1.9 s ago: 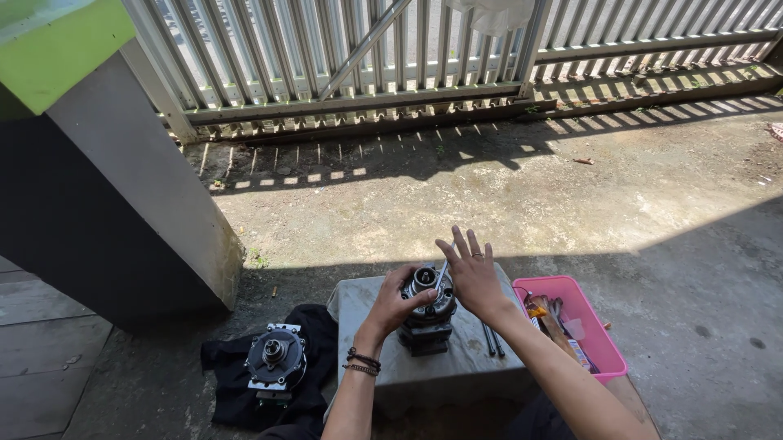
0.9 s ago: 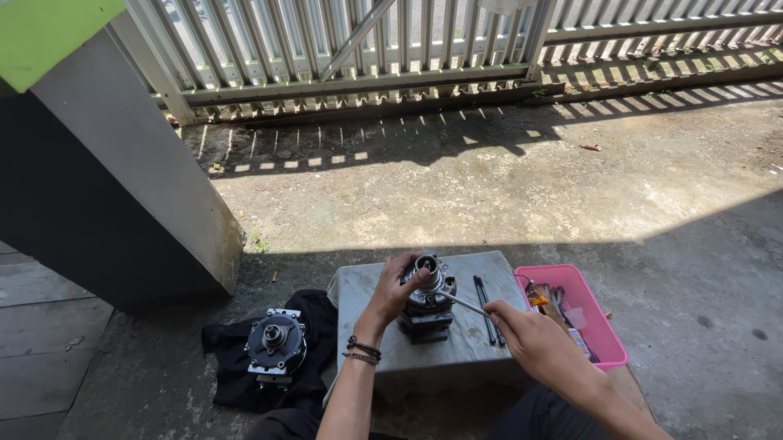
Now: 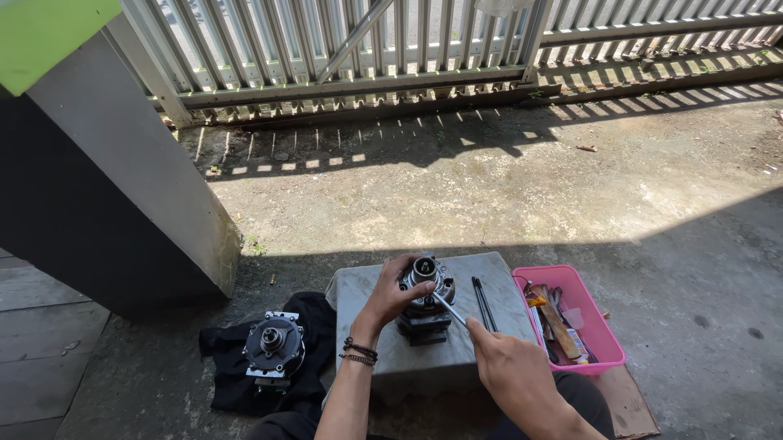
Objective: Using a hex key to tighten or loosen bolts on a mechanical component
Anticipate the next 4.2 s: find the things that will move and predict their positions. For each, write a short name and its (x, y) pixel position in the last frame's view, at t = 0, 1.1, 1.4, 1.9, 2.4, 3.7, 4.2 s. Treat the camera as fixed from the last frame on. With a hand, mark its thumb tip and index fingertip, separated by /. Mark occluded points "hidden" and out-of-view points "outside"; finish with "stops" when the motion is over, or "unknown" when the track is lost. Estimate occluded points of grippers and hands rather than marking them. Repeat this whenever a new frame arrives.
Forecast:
silver L-shaped hex wrench: (459, 317) (439, 255) (457, 273) (462, 308) (459, 312) (458, 281) (465, 304)
left hand: (436, 289)/(427, 261) (422, 267)/(427, 259) (417, 263)/(427, 259) (434, 287)/(425, 264) (437, 290)/(425, 262) (415, 262)/(427, 259) (434, 289)/(425, 264)
right hand: (476, 339)/(473, 325) (449, 249)/(450, 244) (479, 284)/(474, 282) (477, 322)/(485, 324) (474, 328)/(486, 331) (482, 290)/(474, 289) (479, 316)/(483, 318)

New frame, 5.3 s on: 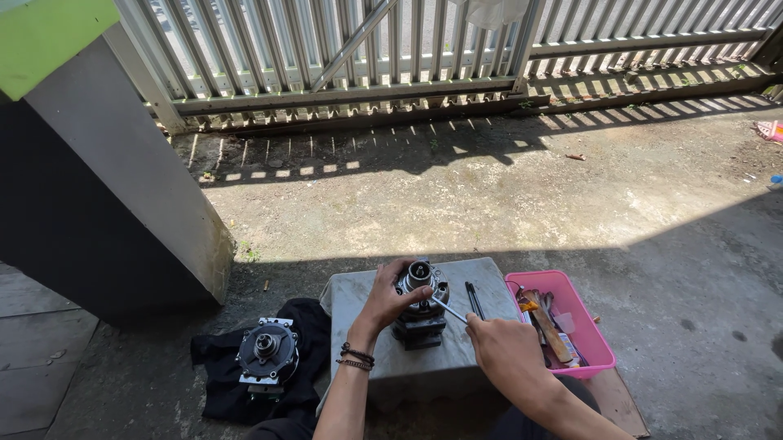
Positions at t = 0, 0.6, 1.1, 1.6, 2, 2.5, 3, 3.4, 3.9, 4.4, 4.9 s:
silver L-shaped hex wrench: (456, 314) (438, 262) (447, 269) (458, 310) (456, 315) (459, 313) (438, 268) (447, 249) (463, 308) stops
left hand: (433, 296)/(422, 269) (434, 286)/(422, 264) (417, 267)/(423, 261) (421, 278)/(424, 266) (429, 289)/(423, 268) (434, 293)/(423, 267) (432, 285)/(422, 265) (418, 269)/(423, 262) (422, 285)/(423, 267) (432, 292)/(422, 266) (431, 291)/(422, 267)
right hand: (471, 329)/(481, 326) (443, 263)/(434, 248) (463, 274)/(463, 274) (470, 320)/(486, 332) (467, 328)/(481, 338) (473, 325)/(489, 336) (450, 268)/(435, 237) (465, 257)/(470, 254) (481, 322)/(494, 329) (473, 327)/(490, 335) (479, 325)/(495, 327)

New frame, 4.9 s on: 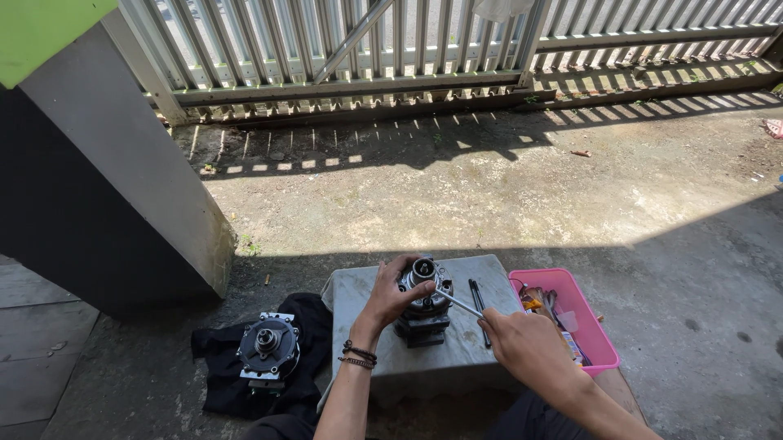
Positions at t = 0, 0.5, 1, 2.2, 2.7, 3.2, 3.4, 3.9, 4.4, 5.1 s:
silver L-shaped hex wrench: (466, 308) (466, 302) (467, 291) (467, 276) (464, 311) (448, 325) (448, 327) (467, 281) (440, 260) (466, 304)
left hand: (436, 290)/(426, 265) (436, 292)/(426, 264) (440, 288)/(426, 262) (418, 266)/(426, 261) (431, 285)/(426, 265) (434, 292)/(425, 264) (435, 294)/(426, 262) (435, 292)/(425, 266) (430, 281)/(422, 263) (420, 275)/(423, 262)
right hand: (483, 324)/(499, 327) (486, 313)/(500, 311) (494, 295)/(484, 296) (488, 287)/(500, 290) (484, 332)/(486, 329) (459, 352)/(466, 355) (458, 352)/(466, 360) (493, 293)/(479, 256) (446, 251)/(442, 240) (485, 323)/(500, 335)

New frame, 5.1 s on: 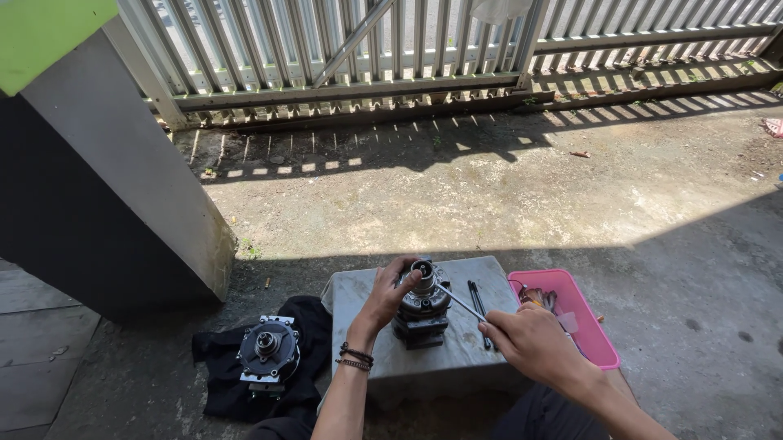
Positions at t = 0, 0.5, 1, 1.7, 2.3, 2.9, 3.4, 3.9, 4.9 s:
silver L-shaped hex wrench: (465, 307) (454, 320) (466, 295) (441, 263) (468, 301) (458, 318) (451, 323) (462, 314) (456, 269)
left hand: (419, 277)/(422, 265) (436, 293)/(423, 266) (437, 296)/(422, 265) (427, 282)/(420, 265) (420, 278)/(421, 265) (434, 292)/(420, 265) (432, 292)/(422, 265) (435, 295)/(422, 265) (414, 268)/(420, 264)
right hand: (484, 325)/(500, 337) (466, 339)/(480, 351) (499, 309)/(490, 276) (450, 255)/(446, 244) (487, 319)/(505, 331) (470, 337)/(487, 349) (459, 343)/(474, 359) (480, 332)/(497, 338) (463, 260)/(464, 255)

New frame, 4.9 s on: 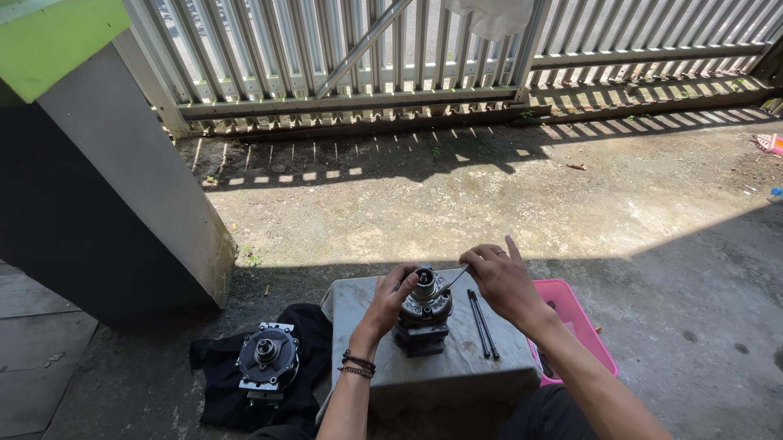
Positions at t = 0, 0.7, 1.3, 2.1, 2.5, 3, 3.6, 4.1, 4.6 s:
silver L-shaped hex wrench: (458, 276) (461, 317) (469, 307) (446, 268) (450, 251) (469, 311) (457, 324) (449, 328) (447, 347)
left hand: (417, 275)/(423, 271) (429, 291)/(424, 271) (437, 300)/(424, 273) (430, 287)/(422, 272) (422, 280)/(422, 272) (421, 283)/(424, 271) (435, 297)/(423, 273) stops
right hand: (465, 268)/(466, 262) (476, 335)/(497, 349) (493, 321)/(496, 309) (446, 263)/(446, 249) (468, 262)/(469, 262) (487, 327)/(502, 343) (472, 344)/(487, 352) (459, 351)/(477, 370) (444, 355)/(459, 387)

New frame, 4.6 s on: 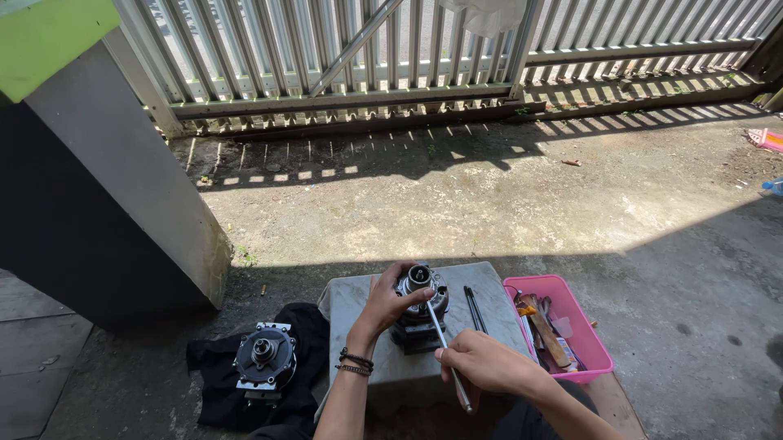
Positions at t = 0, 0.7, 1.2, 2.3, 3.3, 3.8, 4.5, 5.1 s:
silver L-shaped hex wrench: (444, 346) (448, 278) (435, 258) (450, 320) (453, 263) (467, 295) (461, 309) (452, 321)
left hand: (433, 296)/(419, 268) (431, 289)/(418, 269) (421, 280)/(418, 268) (432, 311)/(423, 304) stops
right hand: (441, 354)/(457, 386) (467, 280)/(458, 243) (447, 250)/(453, 250) (464, 340)/(473, 353) (456, 245)/(459, 244) (489, 309)/(506, 323) (477, 324)/(493, 336) (466, 337)/(486, 351)

